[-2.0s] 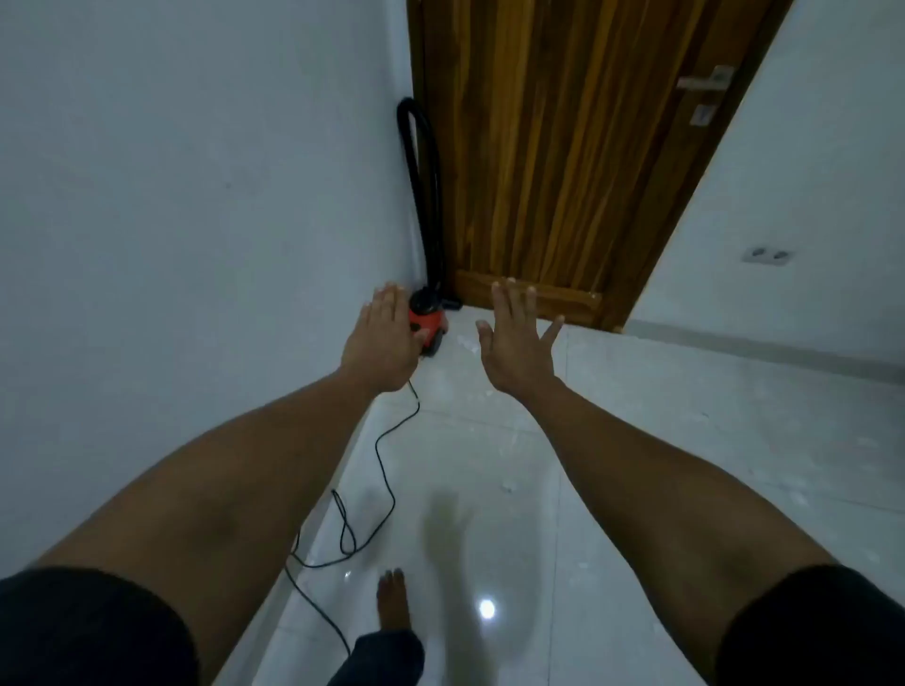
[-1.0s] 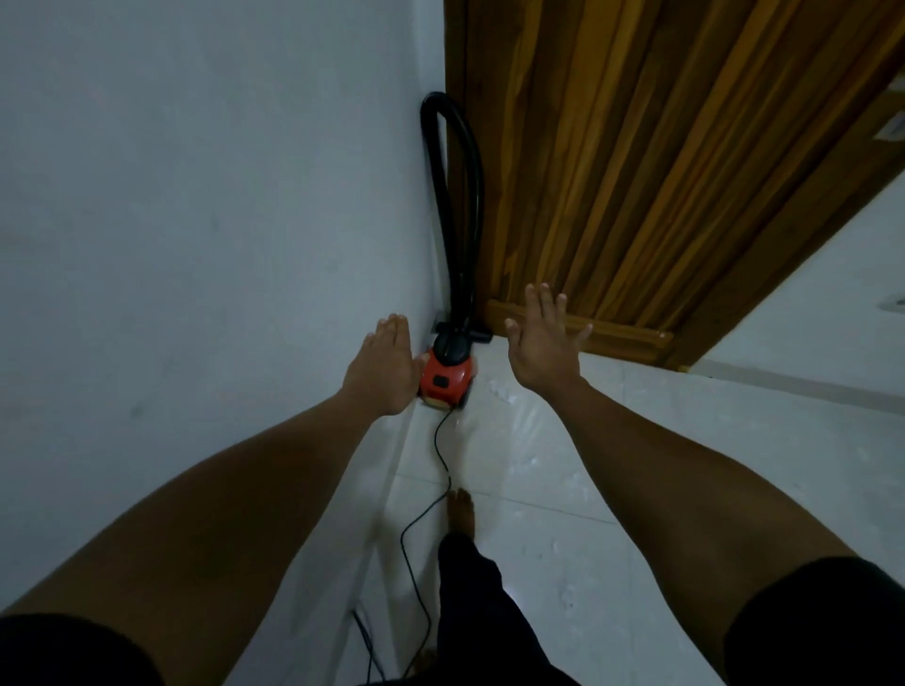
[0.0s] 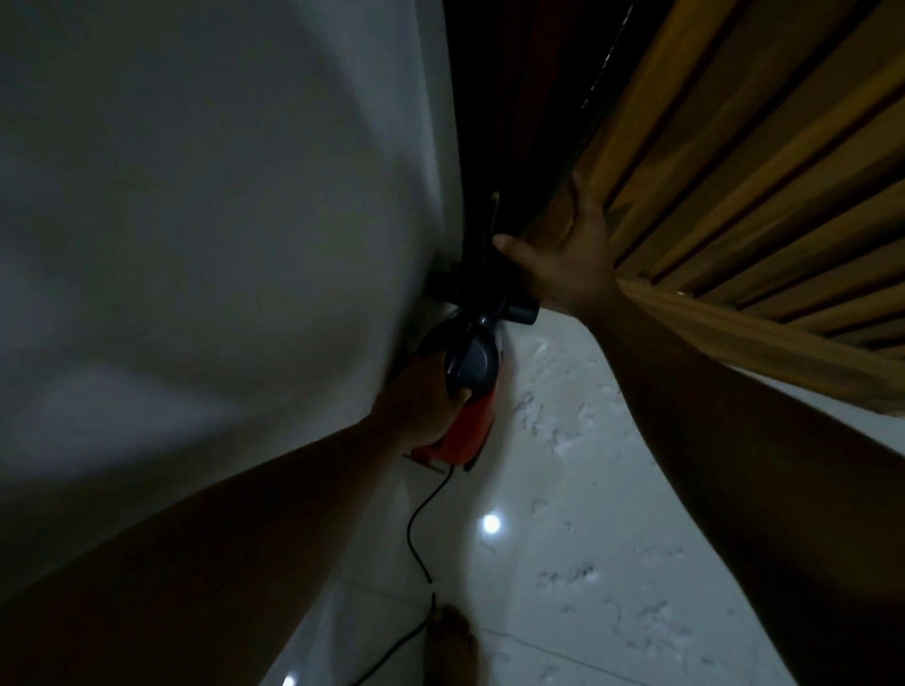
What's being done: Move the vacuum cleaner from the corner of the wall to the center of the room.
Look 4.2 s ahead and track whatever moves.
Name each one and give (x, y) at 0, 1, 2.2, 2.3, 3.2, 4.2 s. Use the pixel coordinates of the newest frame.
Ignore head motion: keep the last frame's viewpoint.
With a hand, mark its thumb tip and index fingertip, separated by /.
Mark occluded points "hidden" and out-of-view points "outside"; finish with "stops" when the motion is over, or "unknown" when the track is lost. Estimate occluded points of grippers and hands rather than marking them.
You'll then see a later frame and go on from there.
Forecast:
red and black vacuum cleaner body: (462, 396) (457, 411) outside outside hidden hidden
left hand: (467, 385)/(448, 346) (457, 379)/(440, 373) unknown
right hand: (495, 240)/(568, 182) (470, 197)/(488, 177) unknown

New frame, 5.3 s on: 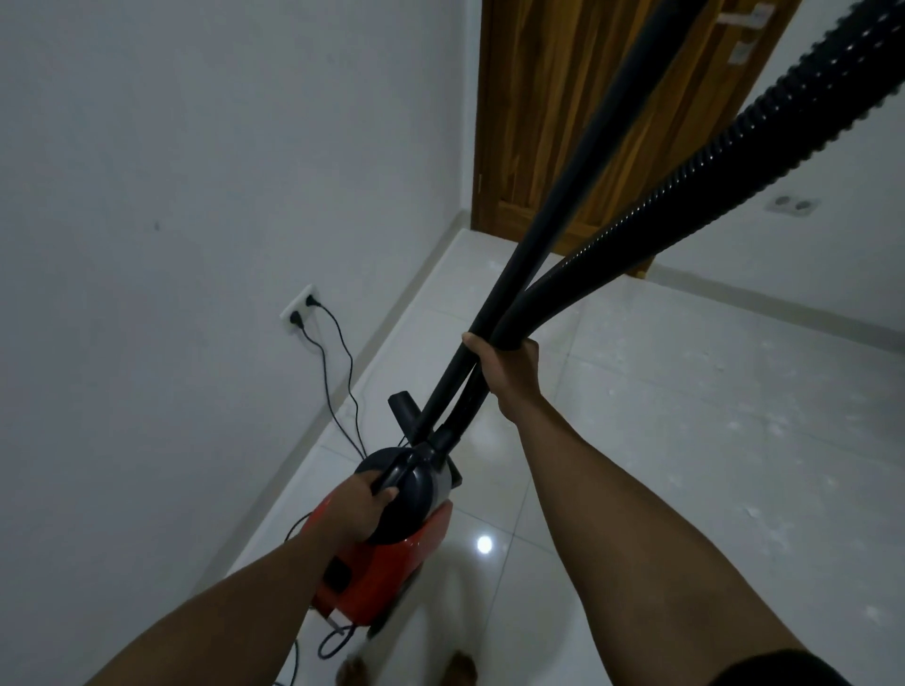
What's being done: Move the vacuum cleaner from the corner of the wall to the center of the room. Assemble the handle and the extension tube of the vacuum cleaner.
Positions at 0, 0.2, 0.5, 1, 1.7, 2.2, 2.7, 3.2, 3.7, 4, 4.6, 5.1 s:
red and black vacuum cleaner body: (389, 537) (387, 552) (391, 543) (407, 550) (415, 531) (411, 533) (401, 545) stops
black vacuum tube with hose and floor nozzle: (513, 304) (503, 324) (482, 366) (459, 429) (450, 431) (446, 431) (448, 436) (447, 436) (448, 432) (447, 425) (453, 353) (416, 356)
left hand: (393, 487)/(393, 480) (390, 505)/(390, 501) (398, 517)/(399, 509) (415, 539)/(415, 537) (424, 524)/(424, 526) (424, 544)/(417, 534) (409, 585)/(415, 529) (408, 587)/(412, 532) (407, 542)/(413, 519) (426, 423)/(421, 411) (452, 370)/(449, 363) (427, 361)/(426, 355)
right hand: (466, 336)/(478, 341) (462, 353)/(472, 358) (451, 381)/(473, 381) (441, 439)/(449, 437) (433, 442)/(440, 438) (430, 440)/(435, 435) (434, 441)/(440, 436) (432, 442)/(439, 436) (432, 442)/(439, 438) (427, 442)/(435, 444) (433, 441)/(449, 430) (419, 444)/(427, 440)

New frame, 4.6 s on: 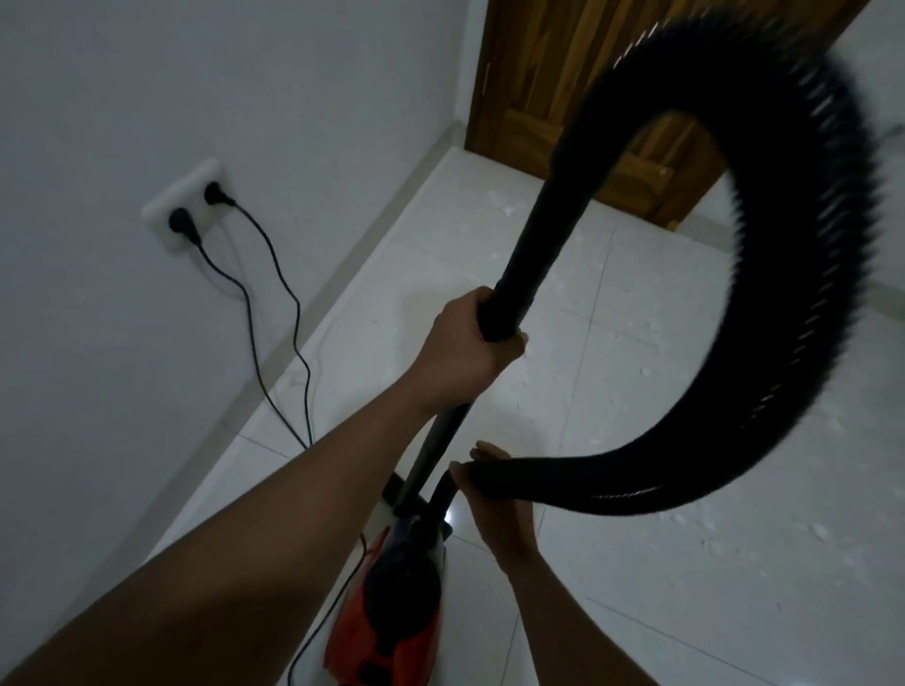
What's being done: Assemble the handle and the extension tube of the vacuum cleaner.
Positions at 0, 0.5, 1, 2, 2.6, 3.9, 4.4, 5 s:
black vacuum tube with hose and floor nozzle: (509, 300) (512, 284) outside outside outside (432, 509) (528, 409) (585, 348)
left hand: (524, 336)/(513, 319) (556, 305)/(533, 285) outside outside outside outside/(396, 636) (593, 562)/(572, 511) (635, 422)/(607, 407)
right hand: (453, 469)/(477, 443) (529, 621)/(572, 618) unknown

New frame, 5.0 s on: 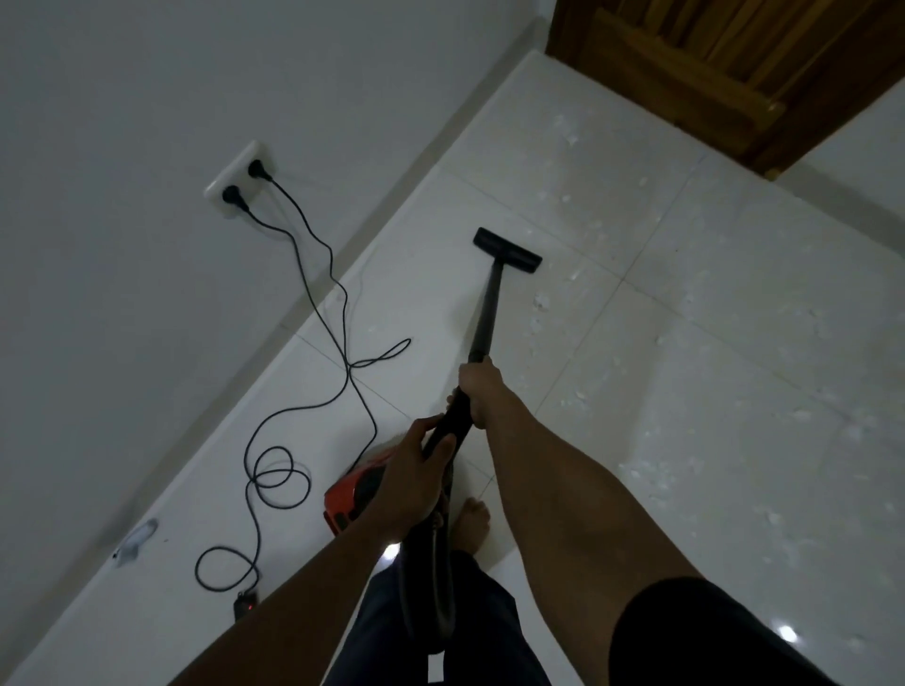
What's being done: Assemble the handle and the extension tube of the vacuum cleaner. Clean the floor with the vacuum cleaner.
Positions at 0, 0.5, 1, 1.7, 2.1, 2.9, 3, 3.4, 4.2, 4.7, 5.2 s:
black vacuum tube with hose and floor nozzle: (477, 362) (488, 280) (458, 213) (517, 146) (543, 111) (556, 65) (558, 64) (548, 76) (519, 174) (513, 405) (443, 660)
left hand: (448, 434)/(449, 416) (463, 333)/(463, 323) (421, 245)/(427, 239) (488, 171)/(492, 172) (519, 135)/(519, 136) (543, 100)/(535, 93) (545, 103)/(537, 92) (531, 129)/(527, 105) (484, 255)/(485, 216) (480, 559)/(478, 482) outside
right hand: (465, 374)/(474, 360) (479, 300)/(479, 297) (449, 237)/(454, 237) (503, 176)/(507, 177) (529, 133)/(535, 139) (545, 91)/(542, 95) (547, 88)/(543, 95) (531, 100)/(535, 104) (505, 198)/(513, 197) (494, 402)/(527, 368) (433, 633)/(444, 597)

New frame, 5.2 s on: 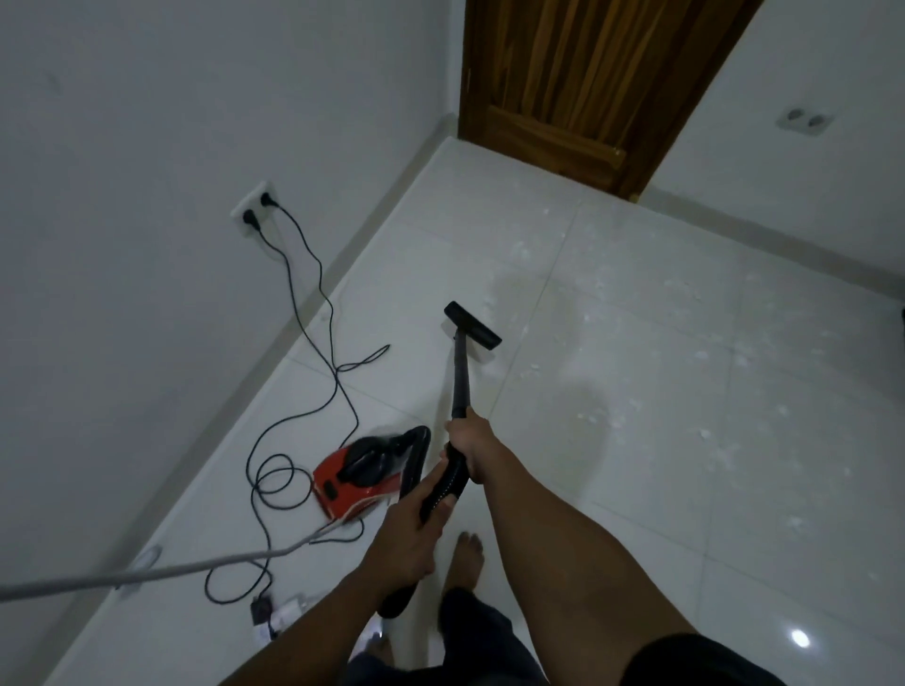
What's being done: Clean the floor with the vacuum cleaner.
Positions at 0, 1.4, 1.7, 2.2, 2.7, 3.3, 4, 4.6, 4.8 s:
black vacuum tube with hose and floor nozzle: (461, 410) (466, 512) (510, 462) (531, 399) (515, 332) (494, 267) (497, 204) (504, 162) (506, 154)
left hand: (452, 492)/(451, 448) (461, 600)/(455, 551) (521, 536)/(516, 504) (550, 441)/(548, 423) (529, 369)/(529, 353) (495, 279)/(496, 273) (495, 214)/(500, 208) (496, 170)/(498, 163) (498, 161)/(499, 159)
right hand: (451, 426)/(453, 417) (461, 522)/(466, 518) (500, 482)/(511, 455) (522, 407)/(516, 415) (509, 348)/(504, 352) (488, 285)/(481, 294) (491, 224)/(490, 230) (496, 182)/(498, 187) (500, 173)/(502, 179)

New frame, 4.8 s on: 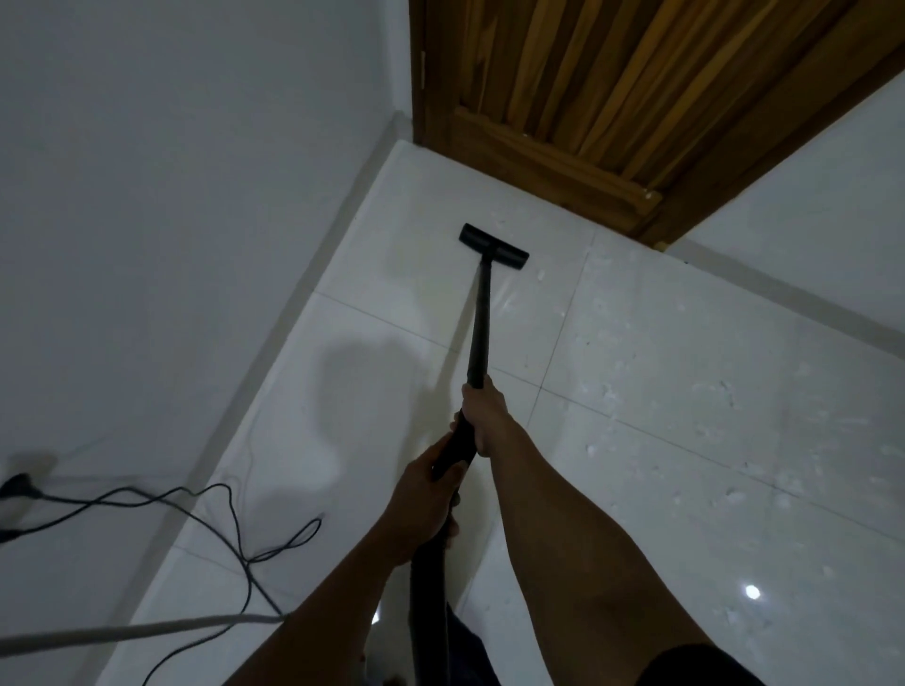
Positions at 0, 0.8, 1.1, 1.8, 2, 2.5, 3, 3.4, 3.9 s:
black vacuum tube with hose and floor nozzle: (478, 373) (504, 312) (502, 309) (465, 333) (459, 377) (470, 660) outside outside outside
left hand: (460, 458)/(462, 427) (492, 375)/(495, 353) (491, 371)/(491, 347) (456, 407)/(456, 381) (444, 465)/(443, 428) outside outside outside outside
right hand: (468, 389)/(472, 380) (495, 324)/(499, 319) (493, 318)/(498, 312) (450, 351)/(469, 333) (445, 394)/(472, 367) (447, 648)/(481, 589) outside outside outside

